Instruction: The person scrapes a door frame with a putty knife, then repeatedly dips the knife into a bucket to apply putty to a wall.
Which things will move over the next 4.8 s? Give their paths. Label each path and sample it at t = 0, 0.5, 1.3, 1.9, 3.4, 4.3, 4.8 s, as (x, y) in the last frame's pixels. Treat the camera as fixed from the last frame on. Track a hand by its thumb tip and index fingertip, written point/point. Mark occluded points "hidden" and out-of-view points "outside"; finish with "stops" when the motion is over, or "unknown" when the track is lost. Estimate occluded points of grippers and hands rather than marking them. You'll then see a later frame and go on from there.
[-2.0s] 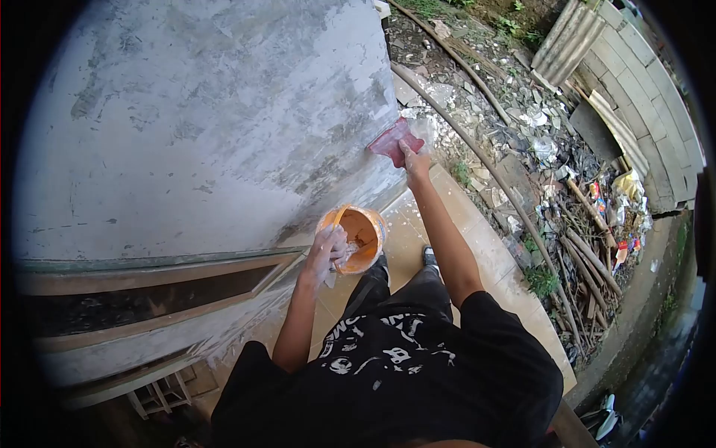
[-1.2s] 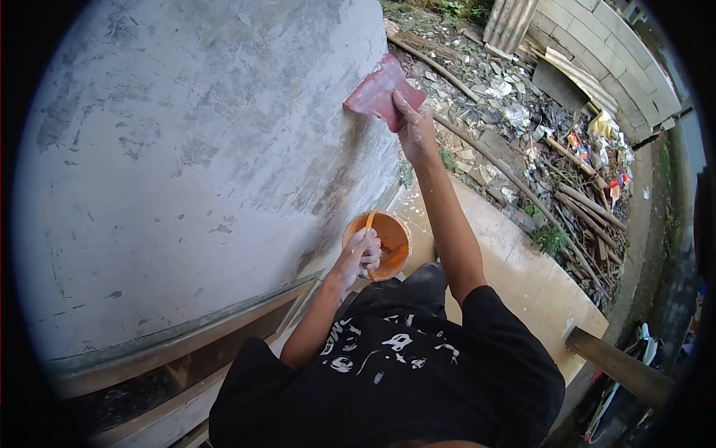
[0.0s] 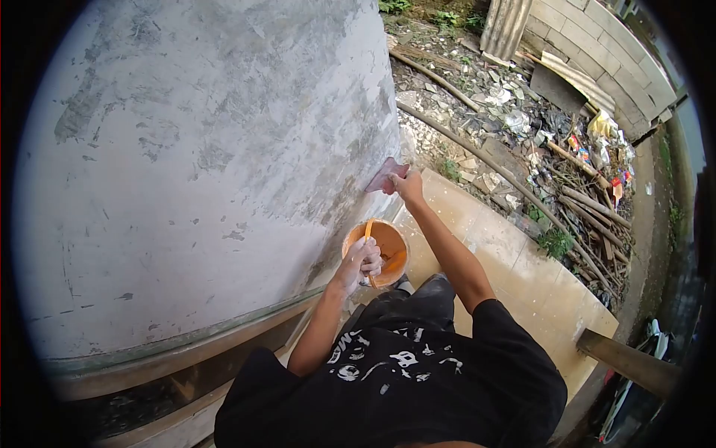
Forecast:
red plastic putty scraper: (386, 176) (352, 66) outside (417, 165) (392, 74) (396, 162) (396, 165)
small orange bucket: (375, 253) (375, 255) (373, 260) (366, 263) (421, 234) (403, 250) (396, 257)
left hand: (376, 246)/(367, 251) (372, 246)/(363, 251) (375, 251)/(365, 252) (367, 252)/(360, 254) (404, 227)/(401, 240) (394, 250)/(386, 253) (390, 261)/(381, 262)
right hand: (389, 174)/(388, 181) (370, 73)/(365, 79) outside/(402, 0) (423, 168)/(423, 167) (414, 90)/(408, 89) (396, 158)/(396, 163) (404, 169)/(405, 172)

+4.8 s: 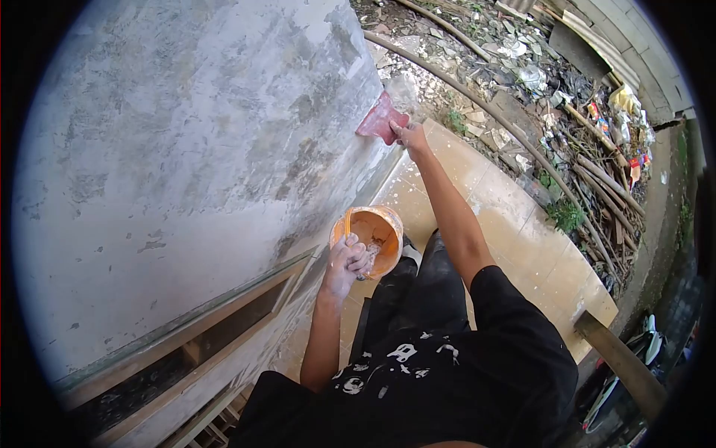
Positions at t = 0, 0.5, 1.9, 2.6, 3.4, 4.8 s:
red plastic putty scraper: (381, 119) (391, 131) (385, 159) (430, 219) (445, 270) hidden
small orange bucket: (367, 241) (373, 224) (368, 236) (367, 307) (425, 320) (447, 311)
left hand: (358, 247)/(349, 246) (365, 232)/(359, 232) (365, 251)/(356, 251) (356, 302)/(354, 293) (413, 297)/(423, 290) (410, 266)/(433, 267)
right hand: (391, 124)/(392, 127) (393, 129)/(394, 133) (385, 157)/(385, 160) (455, 219)/(444, 212) (451, 275)/(458, 269) (427, 265)/(410, 261)

